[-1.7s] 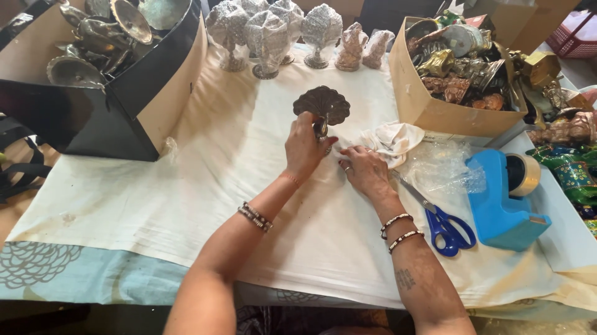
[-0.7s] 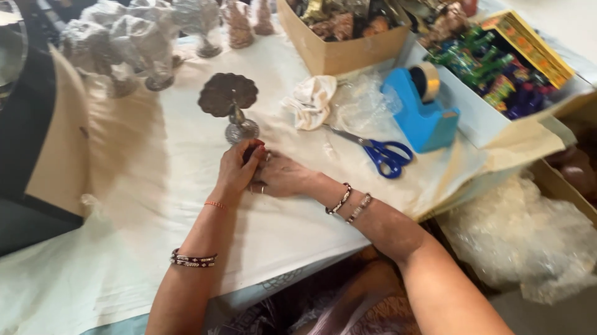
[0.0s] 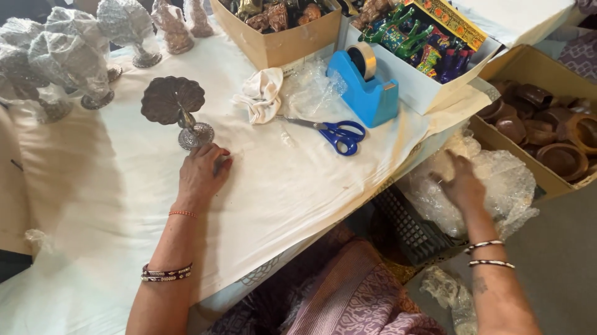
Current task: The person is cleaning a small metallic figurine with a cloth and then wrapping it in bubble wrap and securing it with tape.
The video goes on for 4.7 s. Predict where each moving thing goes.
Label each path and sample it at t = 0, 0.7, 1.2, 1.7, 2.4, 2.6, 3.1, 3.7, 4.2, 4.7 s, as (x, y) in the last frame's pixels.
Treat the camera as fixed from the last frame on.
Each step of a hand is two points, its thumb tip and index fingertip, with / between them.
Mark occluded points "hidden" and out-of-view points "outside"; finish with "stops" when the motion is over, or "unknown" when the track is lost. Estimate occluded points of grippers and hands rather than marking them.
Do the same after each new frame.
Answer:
clear bubble wrap sheet: hidden (536, 135) (403, 150) (403, 150) (387, 147) (388, 145) (387, 155) (382, 144) (242, 158) (236, 160)
crumpled bundle of bubble wrap: (471, 186) (467, 190) (468, 191) (466, 193) (462, 192) (460, 190) (460, 200) (468, 185) (440, 193) (436, 189)
left hand: (228, 162)/(225, 155) (228, 166)/(226, 160) (346, 188)/(347, 152) (369, 182)/(359, 172) (351, 163)/(337, 130) (355, 168)/(351, 154) (351, 161)/(346, 149) (328, 145)/(328, 136) (183, 157)/(182, 152) (167, 163)/(170, 163)
right hand: (431, 165)/(451, 148) (569, 146)/(572, 138) (369, 182)/(366, 169) (404, 192)/(414, 186) (428, 193)/(430, 169) (415, 193)/(416, 170) (387, 200)/(381, 190) (431, 184)/(434, 181) (439, 181)/(433, 167) unknown

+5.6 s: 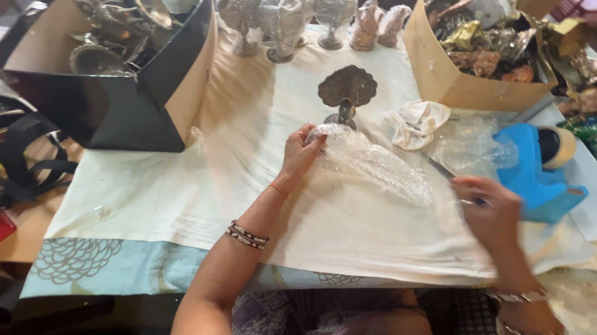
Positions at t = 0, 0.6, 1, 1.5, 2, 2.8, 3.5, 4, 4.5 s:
clear bubble wrap sheet: (371, 162) (356, 163) (358, 162) (351, 168) (355, 167) (358, 170) (351, 178) (347, 179) (352, 183)
left hand: (325, 132)/(326, 135) (332, 139)/(337, 142) (337, 139)/(330, 120) (332, 135)/(330, 131) (335, 142)/(330, 142) (344, 142)/(337, 150) (342, 149)/(338, 143) (338, 146)/(334, 141) (351, 161)/(347, 157)
right hand: (458, 187)/(461, 183) (365, 147)/(366, 136) (373, 138)/(373, 137) (361, 149)/(366, 145) (385, 132)/(386, 134) (392, 132)/(393, 133) (360, 156)/(363, 154) stops

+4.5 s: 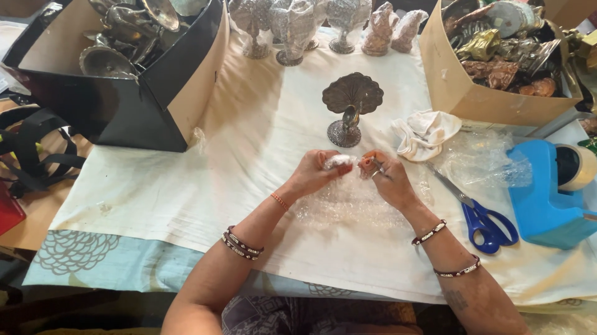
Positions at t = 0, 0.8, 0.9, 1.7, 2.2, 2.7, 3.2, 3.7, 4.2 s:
clear bubble wrap sheet: (353, 194) (350, 195) (350, 194) (365, 166) (356, 180) (359, 190) (349, 185) (340, 172) (360, 158)
left hand: (351, 171)/(348, 166) (347, 168)/(346, 159) (345, 167)/(345, 156) (314, 134)/(320, 135) (326, 148)/(337, 145) (358, 176)/(350, 149) (332, 140)/(324, 140) (295, 117)/(294, 120) (280, 121)/(275, 112)
right hand: (364, 162)/(361, 165) (363, 171)/(357, 169) (364, 171)/(357, 172) (417, 130)/(417, 135) (359, 167)/(369, 137) (358, 166)/(362, 161) (360, 164)/(366, 164) (379, 150)/(381, 153) (419, 127)/(433, 127)

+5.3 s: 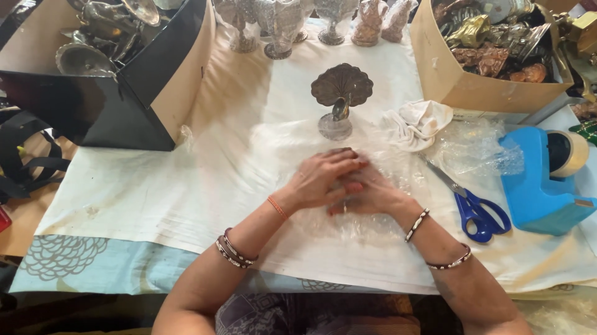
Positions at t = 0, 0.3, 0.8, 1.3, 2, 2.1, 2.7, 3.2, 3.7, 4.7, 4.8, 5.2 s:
clear bubble wrap sheet: (338, 175) (332, 178) (343, 169) (365, 171) (341, 148) (340, 148) (338, 143) (343, 140) (341, 143) (344, 152) (344, 152) (344, 157)
left hand: (355, 183)/(359, 161) (324, 168)/(316, 136) (357, 190)/(359, 158) (354, 228)/(372, 200) (332, 186)/(331, 187) (331, 187)/(330, 188) (327, 154)/(325, 152) (338, 156)/(336, 156) (345, 163)/(336, 167) (339, 164)/(328, 162) (339, 163)/(326, 162) (338, 181)/(331, 167)
right hand: (329, 209)/(329, 161) (337, 205)/(332, 158) (389, 139)/(391, 128) (415, 130)/(419, 128) (365, 159)/(362, 143) (366, 158)/(362, 142) (356, 159)/(357, 142) (359, 152)/(362, 146) (353, 155)/(358, 152) (372, 152)/(370, 148) (372, 152)/(371, 148) (381, 153)/(379, 135)

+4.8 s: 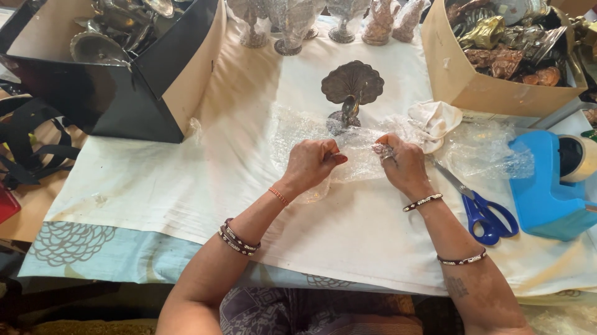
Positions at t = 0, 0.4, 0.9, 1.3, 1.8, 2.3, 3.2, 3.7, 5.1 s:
clear bubble wrap sheet: (352, 149) (352, 154) (348, 177) (346, 167) (345, 158) (356, 147) (360, 148) (359, 150) (358, 154)
white cleaning cloth: (430, 124) (430, 124) (427, 123) (475, 124) (466, 131) stops
left hand: (346, 160)/(334, 159) (345, 178)/(338, 164) (341, 224)/(335, 219) (346, 190)/(345, 191) (337, 176)/(339, 168) (335, 204)/(350, 170) (335, 155)/(339, 142) (342, 162)/(345, 148) (345, 152)/(342, 155)
right hand: (380, 151)/(379, 146) (390, 151)/(387, 134) (412, 136)/(418, 129) (437, 124)/(457, 112) (397, 136)/(394, 137) (428, 136)/(424, 128) (369, 150)/(374, 145) (355, 166)/(364, 150) (354, 164)/(359, 155)

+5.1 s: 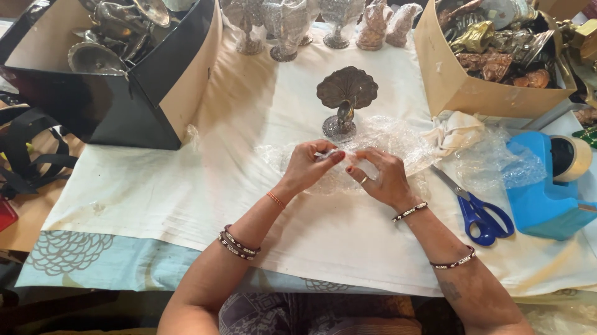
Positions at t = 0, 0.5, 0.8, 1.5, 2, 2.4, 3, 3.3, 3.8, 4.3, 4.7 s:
left hand: (341, 153)/(338, 157) (343, 147)/(339, 154) (339, 145)/(335, 150) (340, 151)/(334, 146) (346, 158)/(340, 158) (342, 151)/(338, 153) (344, 152)/(339, 151) (329, 137)/(323, 149) (344, 154)/(335, 155) (345, 152)/(326, 157) (348, 173)/(332, 178)
right hand: (350, 165)/(356, 157) (349, 161)/(356, 164) (349, 163)/(355, 163) (350, 161)/(357, 153) (357, 157)/(358, 155) (367, 151)/(367, 150) (350, 165)/(353, 162) (344, 170)/(346, 167) (350, 162)/(353, 153) (358, 161)/(357, 159) (371, 148)/(370, 155)

